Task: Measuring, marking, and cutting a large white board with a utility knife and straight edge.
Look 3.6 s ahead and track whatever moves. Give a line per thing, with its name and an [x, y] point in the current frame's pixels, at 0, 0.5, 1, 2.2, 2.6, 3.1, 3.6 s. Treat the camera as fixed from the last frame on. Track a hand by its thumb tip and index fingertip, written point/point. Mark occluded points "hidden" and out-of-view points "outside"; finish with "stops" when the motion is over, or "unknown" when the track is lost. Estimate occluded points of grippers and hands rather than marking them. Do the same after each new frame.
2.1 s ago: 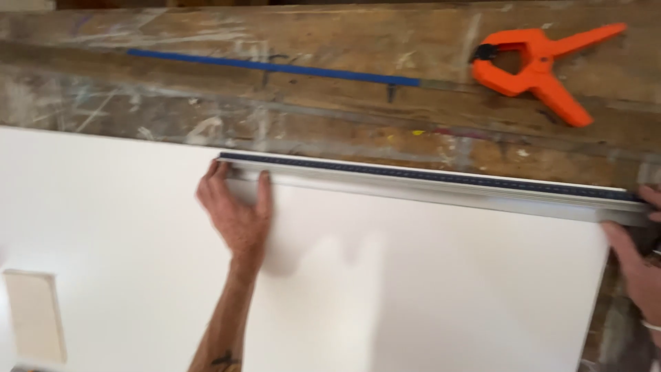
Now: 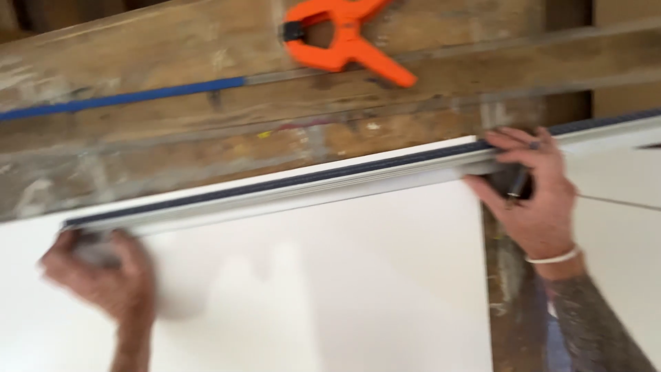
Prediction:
metal ruler with dark scale: [382, 176] [291, 203] [105, 254] outside outside outside [48, 285]
blue pencil: [518, 182] hidden hidden outside outside outside [138, 260]
left hand: [108, 237]/[75, 232] [66, 248]/[18, 249] [44, 266]/outside [9, 271]/outside [11, 271]/outside [11, 273]/outside [27, 282]/outside

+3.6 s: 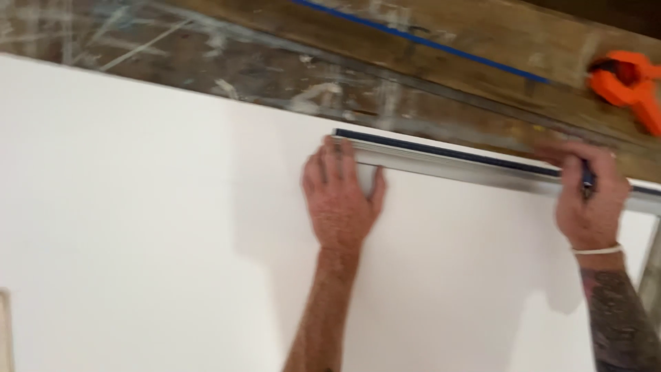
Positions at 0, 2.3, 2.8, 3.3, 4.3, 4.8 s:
metal ruler with dark scale: [516, 172] outside outside outside outside outside
blue pencil: [587, 178] outside outside outside outside outside
right hand: [571, 155]/[560, 148] outside outside outside unknown

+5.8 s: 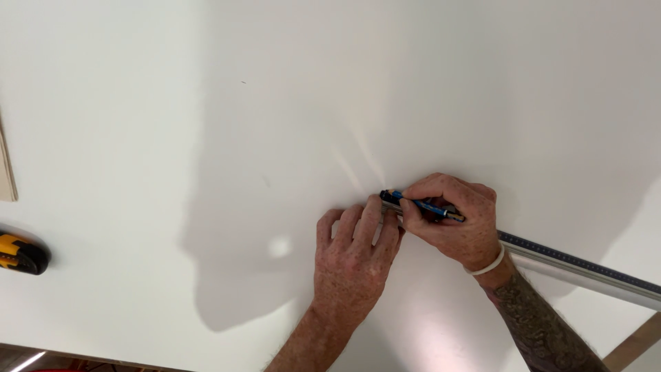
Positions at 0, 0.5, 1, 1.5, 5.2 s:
metal ruler with dark scale: [568, 266] [575, 277] [593, 299] [565, 275] hidden
blue pencil: [427, 206] [429, 208] [439, 215] [425, 212] hidden
right hand: [405, 195]/[409, 196] [411, 199]/[415, 200] [414, 205]/[420, 206] [402, 201]/[408, 202] unknown

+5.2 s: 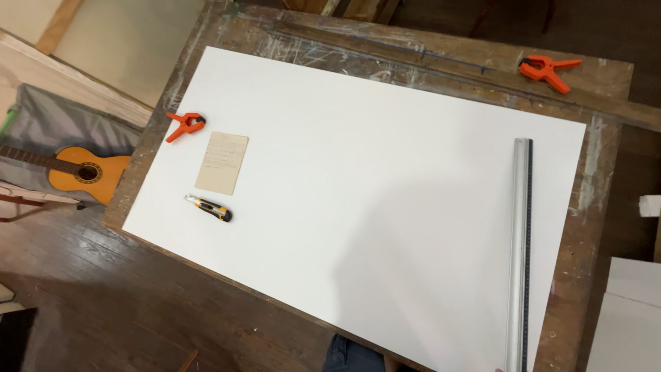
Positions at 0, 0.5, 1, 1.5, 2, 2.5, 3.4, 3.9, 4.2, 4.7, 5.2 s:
metal ruler with dark scale: hidden hidden [422, 212] [120, 166] [109, 121] [135, 121] [158, 122] [154, 118] [153, 118] [154, 120] [147, 96]
blue pencil: hidden hidden [482, 305] [255, 252] [237, 235] [255, 225] [197, 219] [162, 193] stops

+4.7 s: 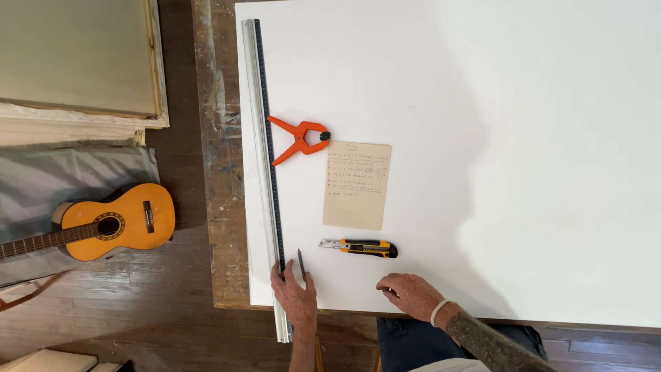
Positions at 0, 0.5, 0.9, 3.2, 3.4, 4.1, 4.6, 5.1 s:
long wooden straight edge with blue tape: outside outside outside outside outside outside [588, 89] [517, 105]
left hand: [306, 274]/[291, 261] [343, 215]/[340, 194] [344, 207]/[337, 187] outside outside outside [609, 126]/[581, 125] [566, 98]/[522, 119]
right hand: [384, 291]/[380, 291] [396, 297]/[391, 298] [430, 296]/[424, 293] unknown

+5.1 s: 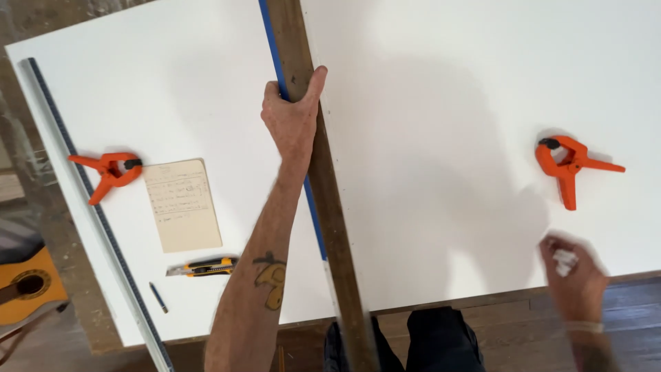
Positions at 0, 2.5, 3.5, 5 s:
long wooden straight edge with blue tape: [297, 88] [334, 180] [354, 213] [359, 216]
left hand: [323, 71]/[295, 103] [361, 331]/[340, 285] [366, 172]/[333, 140] [383, 328]/[376, 282]
right hand: [543, 246]/[552, 237] [585, 252]/[604, 243] [385, 333]/[393, 313] [394, 323]/[392, 315]

